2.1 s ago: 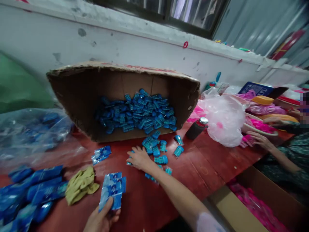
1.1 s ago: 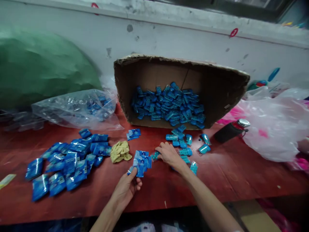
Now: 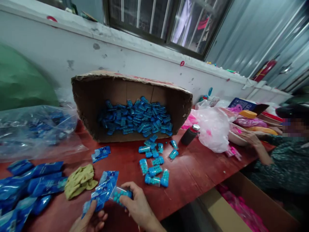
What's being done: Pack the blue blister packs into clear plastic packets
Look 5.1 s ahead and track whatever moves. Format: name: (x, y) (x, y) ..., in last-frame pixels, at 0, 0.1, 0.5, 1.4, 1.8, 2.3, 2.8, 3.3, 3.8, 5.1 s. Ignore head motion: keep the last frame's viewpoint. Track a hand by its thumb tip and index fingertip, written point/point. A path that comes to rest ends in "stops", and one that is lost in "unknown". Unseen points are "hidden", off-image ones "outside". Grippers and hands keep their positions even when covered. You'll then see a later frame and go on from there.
clear blue-capped pack of teal beads: (121, 195) (125, 191) (121, 193) (116, 201) (117, 200) (117, 203) (119, 198) (118, 201) (131, 185) (122, 193)
blue printed plastic sleeve: (96, 202) (99, 197) (98, 202) (97, 202) (98, 202) (97, 203) (99, 200) (99, 199) (104, 200) (104, 192)
left hand: (104, 202)/(100, 203) (103, 199)/(101, 204) (98, 197)/(101, 203) (98, 196)/(103, 204) (99, 196)/(102, 204) (99, 197)/(102, 201) (101, 195)/(103, 201) (103, 194)/(105, 201) (111, 195)/(109, 200) (102, 192)/(103, 200)
right hand: (122, 197)/(121, 189) (126, 193)/(125, 187) (122, 194)/(121, 187) (117, 204)/(114, 196) (117, 204)/(116, 194) (117, 207)/(113, 196) (119, 203)/(116, 193) (119, 203)/(117, 193) (115, 194)/(113, 183) (125, 188)/(125, 185)

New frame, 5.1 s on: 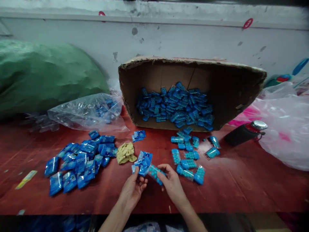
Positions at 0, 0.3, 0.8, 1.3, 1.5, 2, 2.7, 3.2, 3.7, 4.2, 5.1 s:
clear blue-capped pack of teal beads: (156, 174) (155, 173) (154, 175) (154, 173) (152, 177) (158, 169) (163, 167) (163, 167) (163, 167) (159, 167) (154, 176)
left hand: (140, 167)/(140, 174) (139, 167)/(140, 174) (139, 167)/(141, 173) (140, 168)/(142, 173) (140, 166)/(141, 168) (139, 167)/(140, 171) (145, 170)/(146, 173) (145, 171)/(145, 172) (145, 171)/(147, 174) (141, 169)/(141, 175) (141, 169)/(142, 174)
right hand: (158, 171)/(158, 168) (157, 174)/(156, 171) (157, 174)/(156, 170) (156, 175)/(156, 171) (154, 180)/(154, 175) (159, 172)/(157, 169) (148, 176)/(149, 164) (149, 176)/(148, 165) (147, 174)/(147, 169) (157, 171)/(156, 161) (154, 179)/(150, 167)

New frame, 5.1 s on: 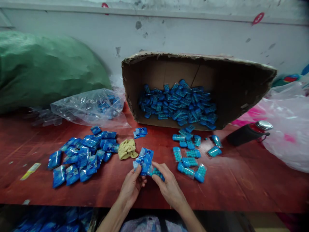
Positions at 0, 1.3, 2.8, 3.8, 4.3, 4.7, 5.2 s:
clear blue-capped pack of teal beads: (155, 172) (146, 179) (148, 173) (151, 175) (129, 168) (112, 163) (112, 163)
blue printed plastic sleeve: (142, 166) (142, 167) (144, 167) (148, 170) (128, 166) (112, 163) (112, 163)
left hand: (142, 165)/(143, 170) (144, 167)/(146, 169) (146, 167)/(149, 166) (150, 171)/(155, 170) (126, 157)/(131, 153) unknown
right hand: (155, 176)/(151, 163) (152, 184)/(147, 171) (151, 182)/(150, 167) (153, 186)/(151, 163) (177, 165)/(173, 162) (209, 140)/(206, 139) (207, 137)/(204, 137)

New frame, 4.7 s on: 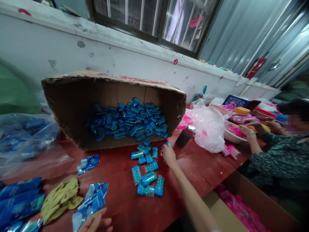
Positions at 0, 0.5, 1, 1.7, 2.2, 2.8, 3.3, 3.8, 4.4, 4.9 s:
clear blue-capped pack of teal beads: (137, 175) (137, 175) (137, 170) (115, 190) (103, 214) (100, 206) (94, 212) (90, 218) (79, 214) outside
right hand: (165, 149)/(163, 147) (163, 146)/(161, 147) (144, 195)/(141, 196) (131, 180)/(131, 182) (112, 193)/(110, 204) (121, 175)/(116, 185) (124, 185)/(119, 172) (112, 193)/(106, 180) (128, 190)/(128, 180) outside/(98, 197)

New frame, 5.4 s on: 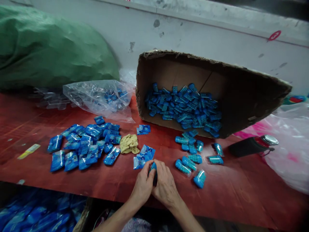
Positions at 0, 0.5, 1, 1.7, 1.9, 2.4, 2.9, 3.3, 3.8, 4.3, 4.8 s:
clear blue-capped pack of teal beads: (154, 170) (164, 164) (164, 164) (164, 164) (164, 164) (164, 164) (161, 169) (163, 170) (157, 176) stops
blue printed plastic sleeve: (140, 162) (140, 162) (140, 162) (140, 168) (140, 169) (142, 169) (141, 171) (143, 168) stops
left hand: (155, 169)/(156, 161) (128, 151)/(127, 139) (132, 146)/(137, 136) (143, 167)/(143, 170) (142, 168)/(141, 172) (144, 166)/(145, 169) (139, 167)/(138, 173) (140, 165)/(140, 172) (141, 164)/(142, 171) (140, 163)/(141, 170) (138, 163)/(140, 169)
right hand: (153, 177)/(153, 161) (144, 155)/(146, 141) (145, 158)/(144, 153) (147, 168)/(148, 160) (146, 167)/(146, 173) (148, 165)/(148, 174) (160, 165)/(159, 160) (164, 163)/(163, 168) (157, 170)/(153, 170) stops

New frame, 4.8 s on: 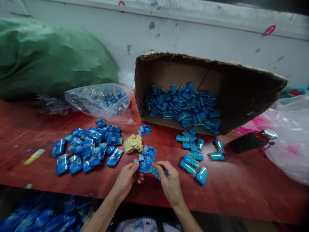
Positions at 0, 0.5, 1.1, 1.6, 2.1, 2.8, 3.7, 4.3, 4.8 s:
clear blue-capped pack of teal beads: (157, 173) (156, 173) (156, 172) (153, 173) (152, 169) (153, 177) (152, 173) (150, 171) (149, 173)
blue printed plastic sleeve: (144, 166) (144, 167) (145, 168) (146, 169) (147, 167) (149, 174) (148, 171) stops
left hand: (140, 163)/(142, 169) (141, 162)/(143, 168) (142, 164)/(145, 170) (148, 165)/(146, 164) (147, 164)/(149, 163) (148, 172)/(152, 168) (149, 171)/(151, 169) (147, 166)/(153, 167) (141, 164)/(143, 167)
right hand: (158, 166)/(155, 167) (157, 168)/(153, 168) (156, 170)/(153, 170) (152, 167)/(151, 167) (151, 173)/(152, 167) (148, 194)/(148, 164) (152, 180)/(149, 165) (151, 181)/(147, 166) (149, 180)/(149, 165)

